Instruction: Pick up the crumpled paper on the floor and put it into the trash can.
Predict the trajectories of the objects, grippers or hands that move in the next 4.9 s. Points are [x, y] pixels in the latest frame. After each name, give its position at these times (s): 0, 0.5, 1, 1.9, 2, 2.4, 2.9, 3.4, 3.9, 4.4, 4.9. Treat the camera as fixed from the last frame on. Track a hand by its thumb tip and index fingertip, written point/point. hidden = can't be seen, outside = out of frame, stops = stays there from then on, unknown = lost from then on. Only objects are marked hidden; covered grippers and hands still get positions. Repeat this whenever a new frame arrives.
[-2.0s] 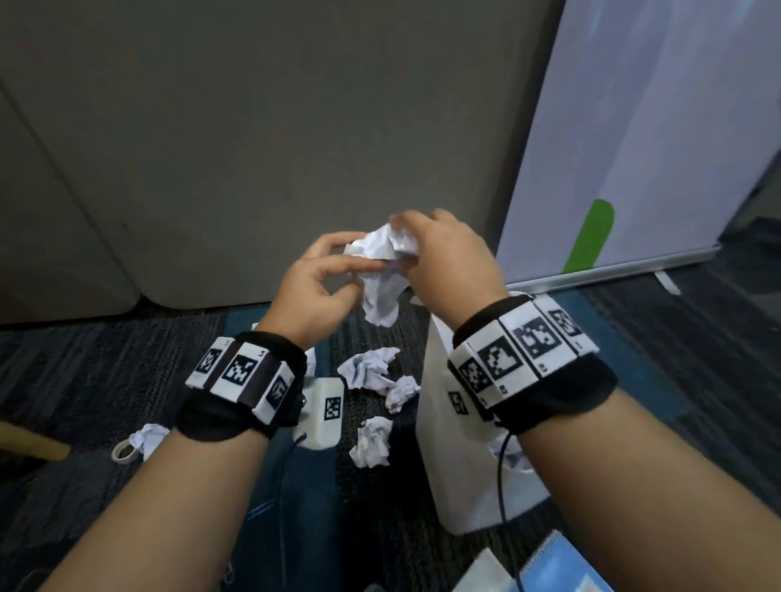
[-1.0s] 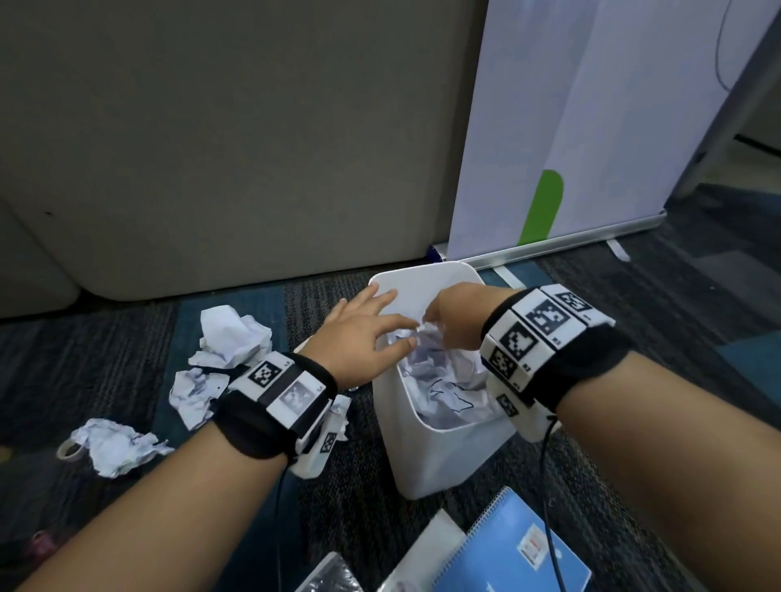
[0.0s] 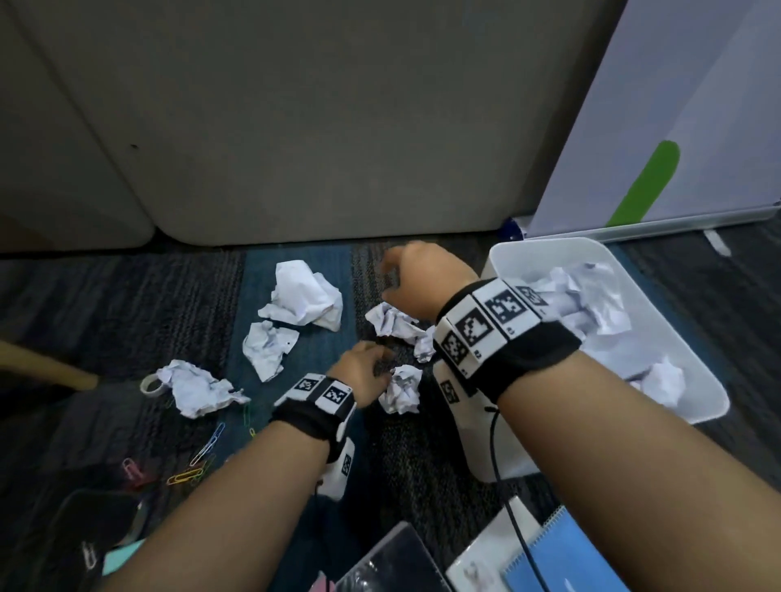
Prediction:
small crumpled paper ball: [402, 389] [392, 381] [394, 286] [602, 271] [602, 282] hidden hidden hidden hidden hidden hidden
crumpled white paper: [267, 348] [267, 348] [267, 348] [267, 348] [267, 348] [267, 348] [267, 348] [267, 348] [259, 342] [285, 330] [388, 216]
left hand: [389, 376]/[392, 358] [397, 422]/[393, 387] [361, 306]/[380, 290] [568, 315]/[575, 242] [582, 316]/[589, 273] [583, 338]/[567, 322] [436, 284]/[432, 254] [303, 335]/[303, 312] [287, 379]/[273, 360] [294, 346]/[295, 344] [359, 230]/[373, 232]
right hand: [389, 289]/[383, 272] [400, 344]/[391, 326] [400, 320]/[381, 258] [580, 285]/[564, 240] [575, 314]/[563, 257] [578, 311]/[563, 267] [450, 237]/[441, 216] [336, 311]/[327, 289] [325, 364]/[313, 334] [340, 356]/[325, 320] [386, 269]/[371, 209]

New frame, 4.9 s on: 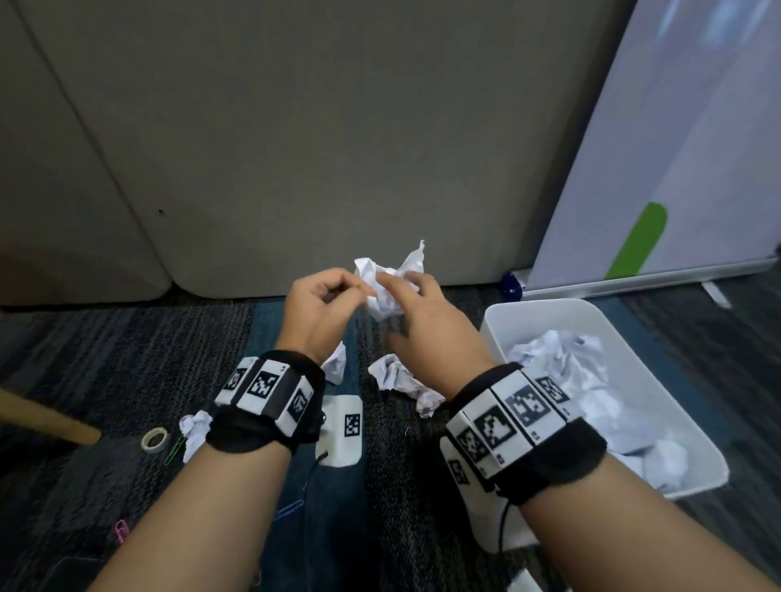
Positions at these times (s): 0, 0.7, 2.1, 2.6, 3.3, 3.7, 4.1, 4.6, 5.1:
crumpled white paper: [389, 281] [586, 311] hidden hidden hidden hidden hidden hidden hidden
crumpled white paper: [195, 432] [195, 432] [195, 432] [195, 432] [234, 422] [317, 334] [404, 273] [536, 259] [571, 357]
left hand: [363, 295]/[375, 298] [589, 375]/[590, 278] [399, 320]/[396, 317] [253, 425]/[244, 387] [251, 442]/[248, 422] [326, 341]/[330, 323] [420, 307]/[424, 295] [550, 298]/[562, 227] [574, 388]/[542, 339]
right hand: [387, 331]/[374, 275] [599, 327]/[613, 319] [390, 304]/[397, 300] [320, 377]/[311, 360] [331, 410]/[319, 395] [365, 380]/[361, 320] [420, 324]/[415, 264] [536, 314]/[545, 263] [589, 400]/[577, 389]

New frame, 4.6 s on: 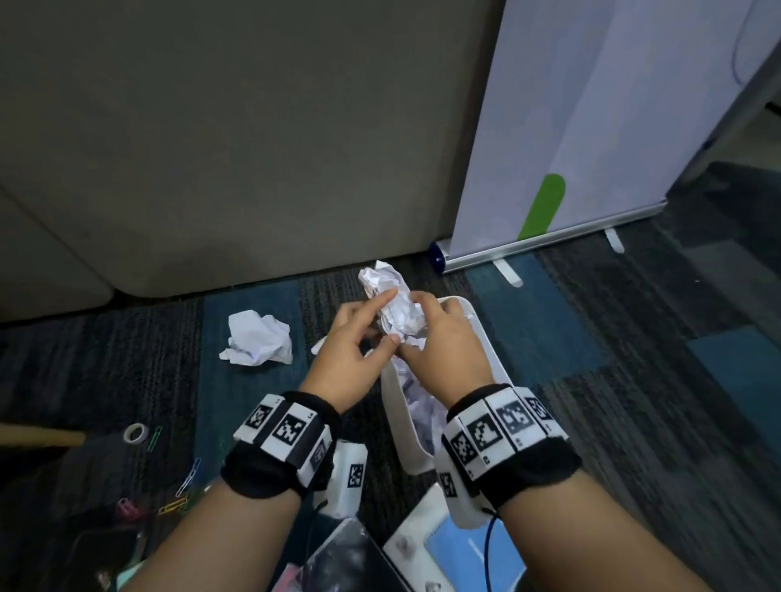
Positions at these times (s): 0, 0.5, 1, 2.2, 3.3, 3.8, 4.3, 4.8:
crumpled white paper: [393, 302] [435, 360] [425, 355] hidden hidden hidden hidden hidden
large crumpled white paper: [257, 339] [257, 339] [257, 339] [250, 321] [286, 310] [277, 313] [364, 294] [444, 326]
left hand: [400, 333]/[400, 287] [433, 382]/[418, 343] [409, 379]/[396, 338] [225, 318]/[222, 297] [266, 311]/[267, 302] [259, 313]/[267, 288] [307, 313]/[318, 252] [413, 346]/[437, 302]
right hand: [397, 340]/[408, 295] [446, 386]/[444, 376] [435, 379]/[436, 361] [267, 293]/[270, 283] [275, 330]/[280, 289] [274, 330]/[282, 291] [360, 323]/[387, 278] [455, 369]/[472, 331]

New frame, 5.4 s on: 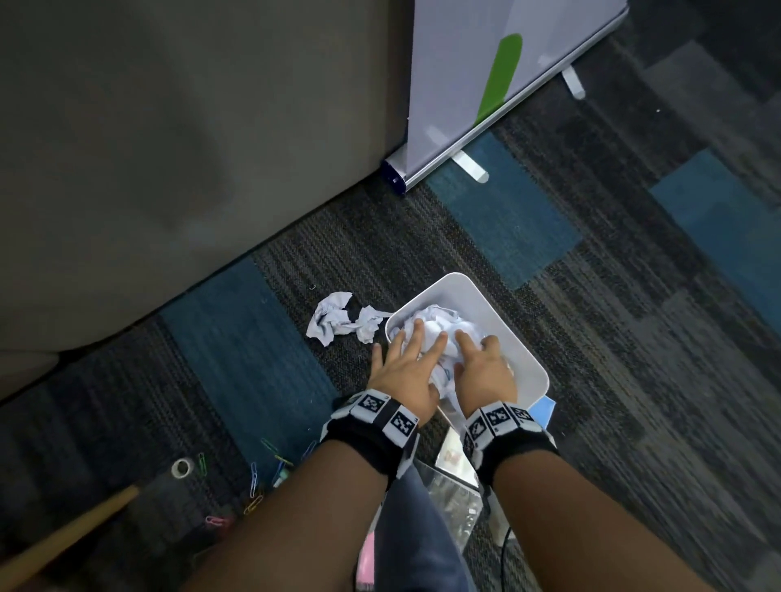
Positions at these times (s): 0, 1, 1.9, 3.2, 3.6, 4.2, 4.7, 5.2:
large crumpled white paper: [439, 342] [479, 348] [479, 348] [479, 348] [479, 348] [479, 348] [479, 348] hidden
twisted crumpled white paper: [330, 317] [330, 317] [325, 311] [303, 354] [305, 355] [253, 373] [190, 459] [386, 406]
small crumpled paper scrap: [369, 322] [369, 322] [369, 322] [369, 316] [359, 342] [284, 357] [274, 418] [443, 374]
left hand: [431, 382]/[443, 328] [361, 377]/[364, 340] [294, 374]/[296, 350] [312, 362]/[296, 343] [314, 365]/[298, 345] [267, 381]/[242, 352] [209, 492]/[163, 419] [411, 436]/[363, 373]
right hand: [464, 363]/[459, 330] [352, 353]/[351, 336] [315, 353]/[303, 336] [340, 339]/[334, 320] [356, 351]/[351, 340] [286, 370]/[277, 350] [281, 460]/[270, 402] [449, 406]/[432, 359]

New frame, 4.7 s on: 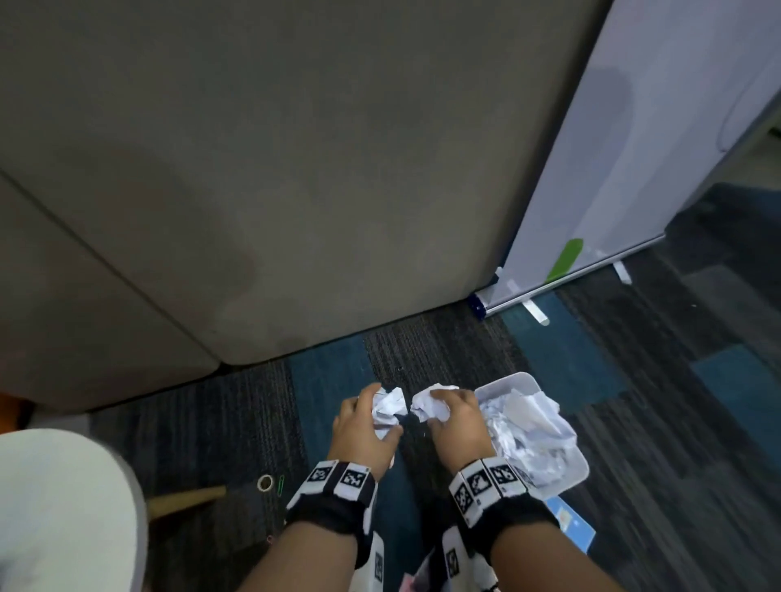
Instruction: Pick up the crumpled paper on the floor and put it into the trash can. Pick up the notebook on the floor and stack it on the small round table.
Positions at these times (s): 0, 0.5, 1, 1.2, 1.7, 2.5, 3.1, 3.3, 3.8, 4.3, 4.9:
twisted crumpled white paper: [388, 409] [490, 419] [535, 446] [522, 454] [527, 460] hidden hidden hidden hidden hidden hidden
small crumpled paper scrap: [431, 403] [521, 412] [558, 437] [542, 447] [541, 461] hidden hidden hidden hidden hidden hidden
black spiral notebook: hidden [493, 555] [493, 555] [493, 555] [493, 555] [493, 555] [493, 555] [493, 555] [493, 555] outside outside
left hand: [398, 426]/[382, 383] [503, 437]/[479, 397] [534, 456]/[527, 440] [520, 462]/[512, 448] [532, 466]/[516, 452] [538, 474]/[527, 451] [483, 520]/[466, 490] [448, 565]/[435, 533] [408, 582]/[396, 558] [401, 573]/[392, 554] [391, 560]/[386, 543]
right hand: [437, 422]/[431, 394] [528, 426]/[519, 400] [567, 445]/[556, 428] [549, 453]/[540, 437] [550, 475]/[546, 461] [551, 471]/[547, 462] [515, 496]/[506, 474] [480, 543]/[473, 523] [446, 575]/[436, 559] [414, 591]/[404, 581] [425, 585]/[421, 576]

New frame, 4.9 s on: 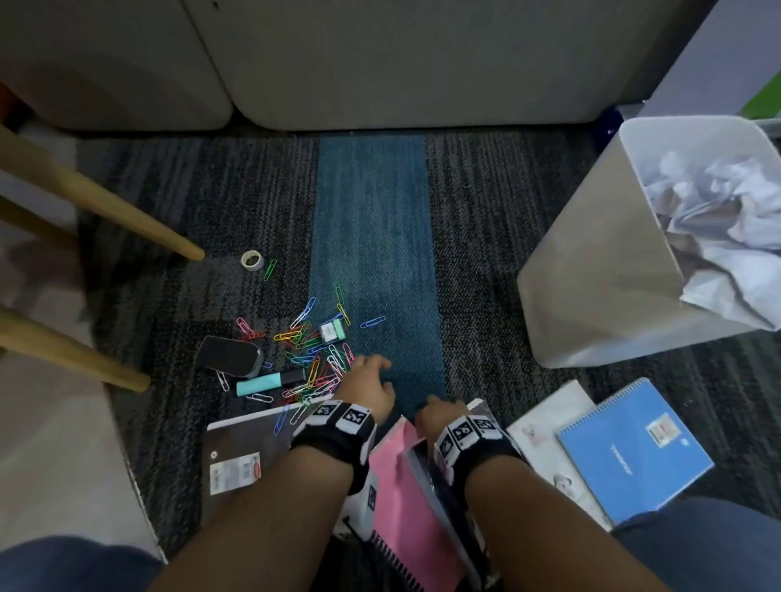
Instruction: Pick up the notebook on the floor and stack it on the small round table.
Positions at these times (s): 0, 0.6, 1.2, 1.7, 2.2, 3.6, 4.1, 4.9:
black spiral notebook: [445, 488] [360, 381] [308, 341] [324, 351] [318, 334] hidden outside hidden
pink spiral notebook: [412, 513] [412, 513] [412, 513] [378, 516] [369, 481] outside outside outside
left hand: [387, 381]/[387, 363] [377, 380]/[362, 358] [296, 324]/[291, 316] [313, 332]/[307, 322] [308, 322]/[301, 312] outside outside outside
right hand: [426, 434]/[422, 424] [354, 342]/[352, 332] [376, 387]/[398, 356] [394, 470]/[416, 425] [373, 416]/[382, 407] [80, 89]/[101, 60] outside outside

